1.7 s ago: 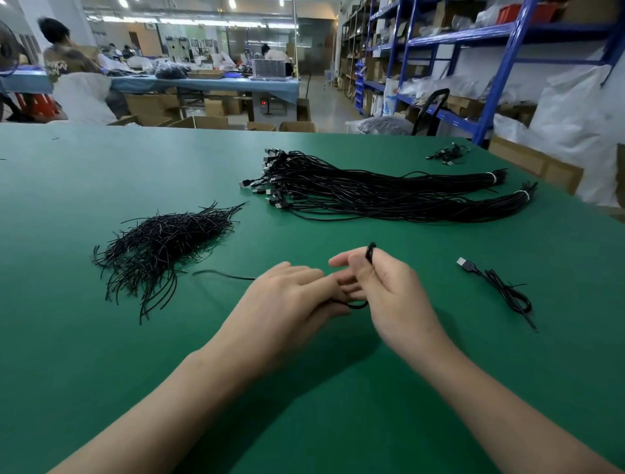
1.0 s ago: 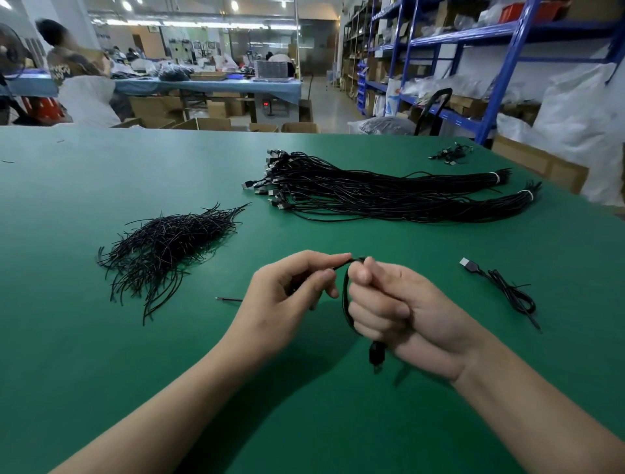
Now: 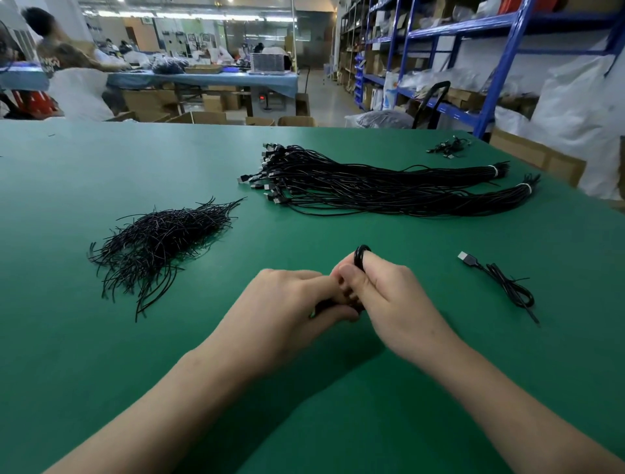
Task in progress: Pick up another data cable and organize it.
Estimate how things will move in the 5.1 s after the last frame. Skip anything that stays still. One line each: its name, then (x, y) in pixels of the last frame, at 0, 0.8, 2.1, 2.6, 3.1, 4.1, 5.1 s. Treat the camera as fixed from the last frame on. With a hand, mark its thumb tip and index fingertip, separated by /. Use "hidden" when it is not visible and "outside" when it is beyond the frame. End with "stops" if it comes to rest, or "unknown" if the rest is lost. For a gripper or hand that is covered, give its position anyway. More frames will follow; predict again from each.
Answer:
black USB data cable: (359, 274) (342, 312) (345, 302) (351, 314) (356, 324) (350, 268) (337, 300)
left hand: (353, 311)/(339, 312) (333, 302)/(328, 303) (333, 288)/(323, 287) (333, 298)/(311, 331) (336, 306)/(318, 323) (197, 243)/(175, 254) (337, 293)/(328, 319)
right hand: (342, 265)/(336, 288) (337, 312)/(322, 339) (345, 294)/(361, 328) (317, 313)/(322, 309) (336, 324)/(346, 344) (359, 269)/(363, 298) (336, 295)/(338, 295)

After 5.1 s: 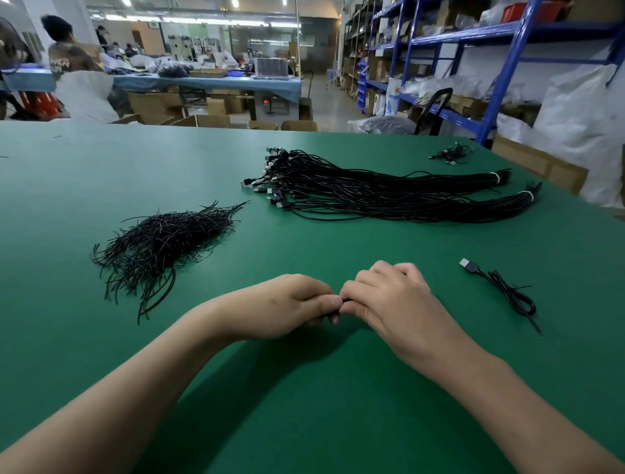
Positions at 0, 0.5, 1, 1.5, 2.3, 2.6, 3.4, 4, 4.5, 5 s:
black USB data cable: (340, 305) (348, 259) (363, 270) (353, 297) (351, 283) (355, 278) (343, 273) (336, 278) (335, 285) (340, 287)
black twist tie: hidden hidden hidden hidden hidden (363, 268) (354, 282) (354, 285) (355, 292) (350, 280)
left hand: (340, 298)/(331, 324) (338, 261)/(341, 290) (330, 258)/(339, 300) (177, 264)/(166, 267) (336, 289)/(343, 293) (334, 283)/(350, 283) (340, 287)/(343, 281) (347, 286)/(346, 278) (352, 296)/(346, 293) (339, 285)/(335, 289)
right hand: (339, 300)/(341, 300) (351, 267)/(336, 283) (360, 262)/(340, 280) (343, 284)/(338, 310) (347, 287)/(347, 310) (349, 279)/(349, 307) (336, 289)/(327, 301) (338, 293)/(342, 313) (340, 304)/(344, 322) (354, 281)/(333, 300)

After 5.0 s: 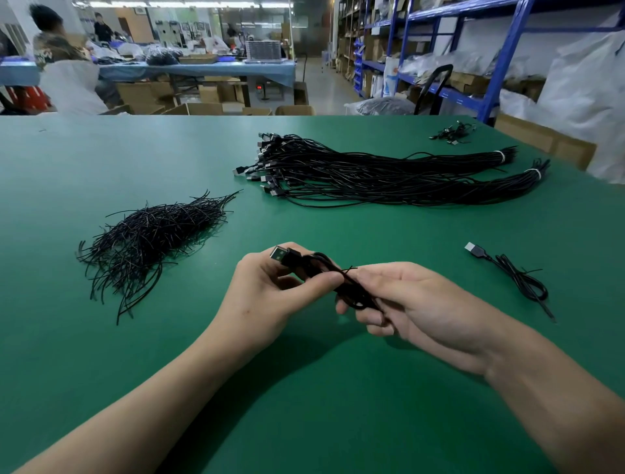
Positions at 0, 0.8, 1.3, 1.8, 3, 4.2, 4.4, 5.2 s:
black USB data cable: (337, 280) (330, 275) (329, 276) (326, 267) (324, 281) (335, 287) (335, 284) (372, 265)
black twist tie: (348, 272) (351, 271) (351, 273) (351, 267) (335, 281) (346, 280) (346, 277) hidden
left hand: (336, 277)/(332, 282) (343, 278)/(343, 278) (342, 275)/(339, 280) (340, 267)/(343, 268) (330, 273)/(337, 271) (357, 306)/(352, 252) (354, 302)/(351, 249) (346, 267)/(364, 236)
right hand: (352, 273)/(330, 293) (344, 278)/(335, 295) (338, 277)/(327, 305) (338, 268)/(325, 290) (341, 281)/(343, 287) (341, 286)/(351, 299) (341, 281)/(358, 301) (356, 266)/(373, 293)

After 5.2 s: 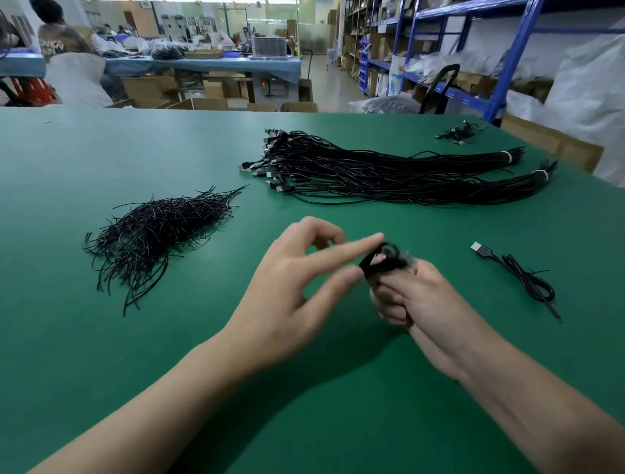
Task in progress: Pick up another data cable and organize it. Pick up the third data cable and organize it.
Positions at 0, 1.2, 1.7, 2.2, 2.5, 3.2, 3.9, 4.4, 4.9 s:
black USB data cable: (381, 261) (350, 267) (363, 269) (348, 280) (352, 273) (354, 272) (350, 267) (342, 263) (498, 251)
black twist tie: hidden (368, 254) (365, 256) (362, 258) (364, 260) (368, 254) (358, 268) (350, 261) hidden
left hand: (355, 262)/(373, 232) (347, 250)/(359, 291) (353, 271)/(348, 267) (346, 257)/(352, 290) (360, 276)/(357, 277) (349, 255)/(349, 291) (356, 279)/(353, 271) (336, 257)/(340, 265) (335, 264)/(342, 273)
right hand: (364, 262)/(381, 289) (361, 253)/(369, 284) (361, 272)/(377, 290) (355, 261)/(368, 287) (359, 258)/(372, 290) (359, 256)/(373, 284) (360, 256)/(362, 285) (342, 270)/(344, 293) (492, 248)/(525, 275)

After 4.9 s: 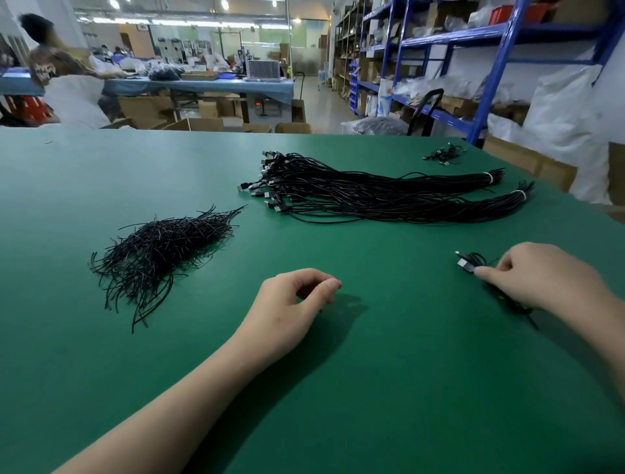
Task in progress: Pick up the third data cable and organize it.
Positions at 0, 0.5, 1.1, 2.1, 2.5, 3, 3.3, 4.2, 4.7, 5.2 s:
black USB data cable: hidden hidden hidden (294, 170) (268, 156) (319, 266) (318, 246) (265, 123) (313, 84) (320, 219)
left hand: (332, 281)/(339, 290) (301, 224)/(297, 204) (306, 185)/(306, 188) (228, 140)/(230, 152) (226, 167)/(240, 178) (337, 250)/(318, 240) (310, 242)/(308, 244) (268, 133)/(276, 124) (314, 59)/(312, 51) (297, 159)/(284, 160)
right hand: (475, 265)/(506, 290) (369, 242)/(371, 247) (337, 228)/(341, 216) (342, 216)/(358, 197) (368, 227)/(373, 207) (431, 219)/(441, 222) (430, 221)/(440, 213) (397, 191)/(386, 212) (300, 228)/(267, 271) (340, 263)/(343, 293)

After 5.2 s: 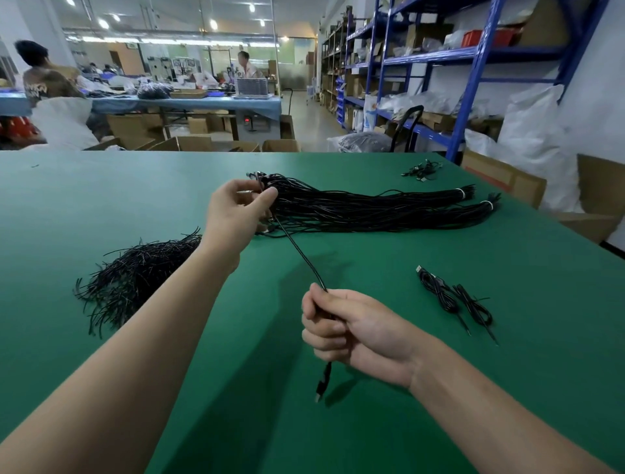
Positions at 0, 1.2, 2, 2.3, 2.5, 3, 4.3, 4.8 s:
black USB data cable: (293, 244) (332, 297) (359, 277) (344, 295) (339, 308) (362, 283) (333, 324) (342, 338)
left hand: (272, 187)/(261, 188) (325, 298)/(322, 299) (339, 310)/(350, 312) (331, 301)/(324, 303) (324, 290)/(313, 286) (337, 303)/(341, 317) (333, 321)/(327, 314) (340, 325)/(322, 322)
right hand: (309, 286)/(310, 314) (328, 262)/(320, 280) (363, 234)/(334, 247) (333, 274)/(328, 300) (327, 276)/(321, 334) (360, 240)/(341, 262) (327, 272)/(312, 349) (330, 329)/(301, 356)

